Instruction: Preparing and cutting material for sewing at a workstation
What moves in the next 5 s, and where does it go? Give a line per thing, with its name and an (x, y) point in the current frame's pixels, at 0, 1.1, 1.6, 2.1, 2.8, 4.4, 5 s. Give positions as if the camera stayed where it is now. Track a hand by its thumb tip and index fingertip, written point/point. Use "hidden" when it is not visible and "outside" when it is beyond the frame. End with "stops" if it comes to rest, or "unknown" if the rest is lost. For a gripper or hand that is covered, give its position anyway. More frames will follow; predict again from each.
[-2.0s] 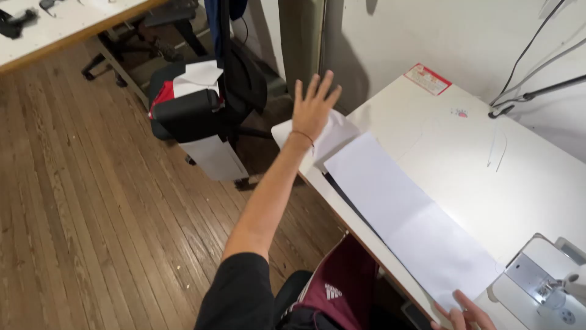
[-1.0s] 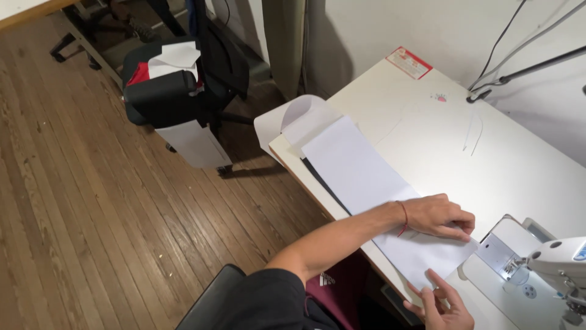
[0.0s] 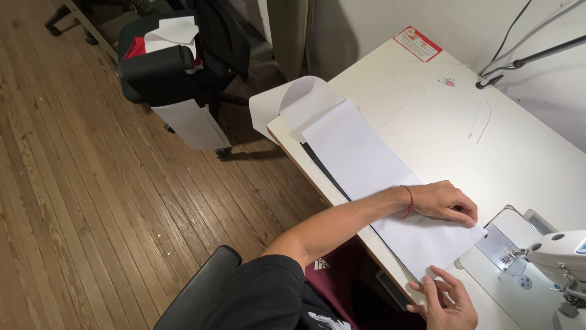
white fabric panel with black layer and sheer strip: (371, 174) (359, 172) (361, 176) (364, 190) (377, 196) (392, 199) (391, 197)
left hand: (473, 225)/(467, 228) (480, 227)/(474, 229) (483, 239)/(480, 239) (487, 257)/(484, 255) (316, 131)/(295, 109) (306, 168)/(300, 168) (311, 163)/(307, 166)
right hand: (426, 275)/(429, 268) (433, 286)/(451, 282) (433, 293)/(455, 294) (442, 311)/(466, 312) (446, 306)/(466, 301) unknown

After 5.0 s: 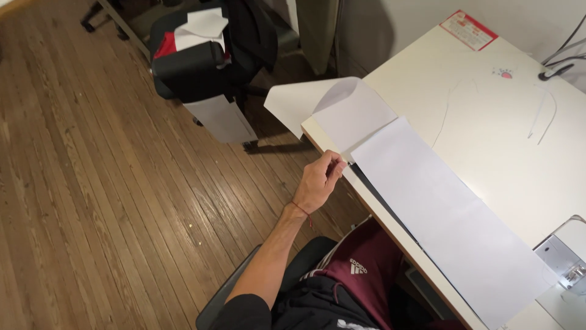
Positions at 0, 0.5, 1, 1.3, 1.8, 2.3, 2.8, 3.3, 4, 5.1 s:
black-handled scissors: hidden (394, 267) (347, 212) (346, 211) (388, 296) outside outside outside stops
left hand: (345, 165)/(340, 167) (337, 161)/(337, 164) (338, 163)/(338, 165) (336, 164)/(336, 165) (393, 122)/(391, 123) (517, 84)/(525, 89) (458, 315)/(537, 295) (463, 317)/(526, 293) (468, 319)/(533, 295) (484, 323)/(539, 297)

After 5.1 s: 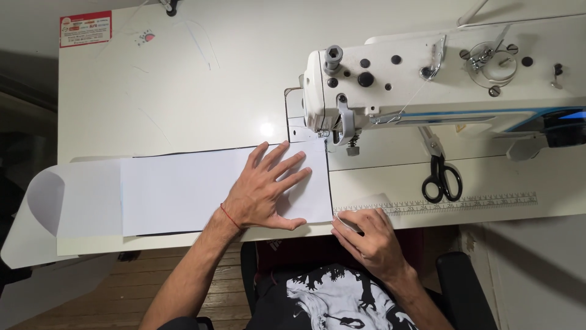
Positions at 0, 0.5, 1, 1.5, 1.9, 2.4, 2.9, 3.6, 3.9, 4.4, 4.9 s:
white fabric panel with black layer and sheer strip: (209, 191) (210, 190) (208, 189) (206, 187) (206, 186) (205, 179) stops
left hand: (305, 226)/(310, 170) (306, 229)/(312, 170) (306, 229)/(311, 170) (303, 227)/(310, 167) (302, 227)/(310, 167) (301, 219)/(311, 159) (302, 217)/(310, 158) (310, 195)/(309, 139) (303, 160)/(292, 112) (331, 168)/(326, 148) (362, 182)/(370, 152)
right hand: (335, 228)/(335, 221) (338, 228)/(337, 220) (337, 231)/(331, 219) (335, 227)/(329, 216) (335, 226)/(329, 216) (331, 224)/(330, 209) (332, 223)/(330, 206) (332, 222)/(331, 206) (332, 221)/(331, 206) (332, 220)/(329, 206) (342, 225)/(342, 218)

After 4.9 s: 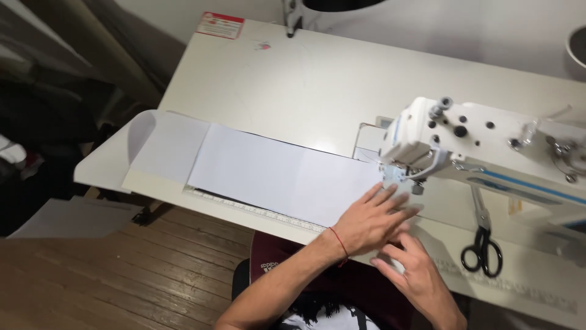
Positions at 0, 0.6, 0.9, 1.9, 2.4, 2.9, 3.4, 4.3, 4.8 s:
white fabric panel with black layer and sheer strip: (266, 176) (281, 175) (283, 170) (286, 165) (282, 165) (280, 169) (269, 174) stops
left hand: (406, 228)/(421, 204) (366, 233)/(370, 204) (362, 239)/(373, 189) (355, 239)/(374, 183) (353, 236)/(375, 185) (356, 233)/(378, 182) (353, 238)/(372, 189) (364, 234)/(377, 185) (364, 231)/(380, 183)
right hand: (374, 261)/(374, 255) (379, 250)/(378, 236) (382, 241)/(381, 230) (386, 229)/(386, 224) (389, 237)/(383, 230) (379, 235)/(380, 234) (374, 245)/(378, 242) (367, 250)/(366, 241) (540, 259)/(561, 254)

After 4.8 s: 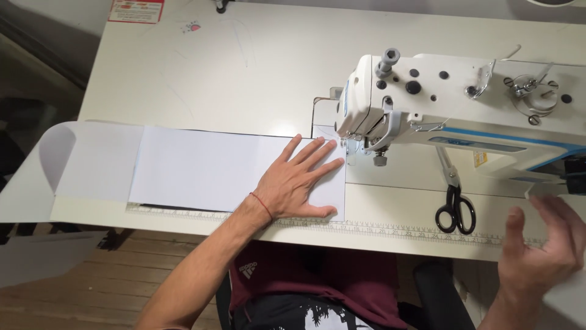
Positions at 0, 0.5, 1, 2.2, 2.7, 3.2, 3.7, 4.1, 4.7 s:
white fabric panel with black layer and sheer strip: (222, 171) (220, 166) (223, 165) (224, 165) (225, 162) (224, 159) (227, 150) (228, 143) (229, 135)
left hand: (335, 212)/(343, 158) (335, 211)/(343, 157) (335, 208)/(344, 155) (336, 211)/(338, 150) (337, 207)/(342, 150) (337, 203)/(342, 146) (338, 196)/(343, 138) (338, 189)/(343, 133) (338, 180)/(344, 128)
right hand: (511, 207)/(530, 198) (502, 203)/(533, 189) (512, 204)/(522, 193) (365, 219)/(365, 199) (340, 181)/(341, 172) (340, 183)/(343, 168) (339, 178)/(343, 159) (342, 176)/(347, 158) (344, 170)/(347, 153)

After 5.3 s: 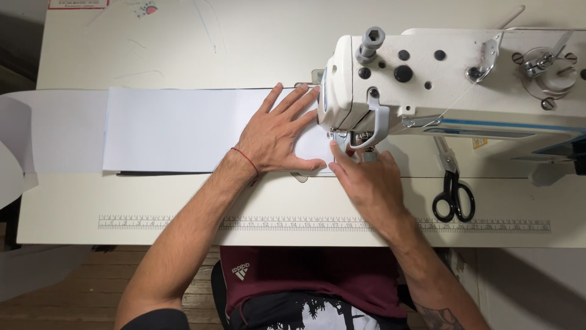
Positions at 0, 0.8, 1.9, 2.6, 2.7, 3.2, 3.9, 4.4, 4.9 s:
white fabric panel with black layer and sheer strip: (198, 130) (200, 128) (200, 112) (197, 99) (198, 99) (198, 92) (192, 96) (197, 94) (169, 128)
black-handled scissors: (451, 177) (451, 177) (451, 177) (451, 177) (451, 177) (451, 177) (451, 177) (455, 195) (453, 224)
left hand: (323, 166)/(324, 109) (323, 161)/(327, 117) (325, 149)/(324, 103) (321, 138)/(324, 86) (319, 137)/(323, 85) (313, 133)/(323, 81) (320, 126)/(324, 75) (324, 87)/(315, 45) (275, 45)/(255, 47)
right hand: (332, 162)/(331, 146) (338, 182)/(330, 169) (384, 187)/(382, 168) (502, 191)/(535, 174) (502, 191)/(534, 175) (503, 191)/(531, 176) (463, 204)/(469, 197) (465, 228)/(480, 187) (444, 256)/(457, 221)

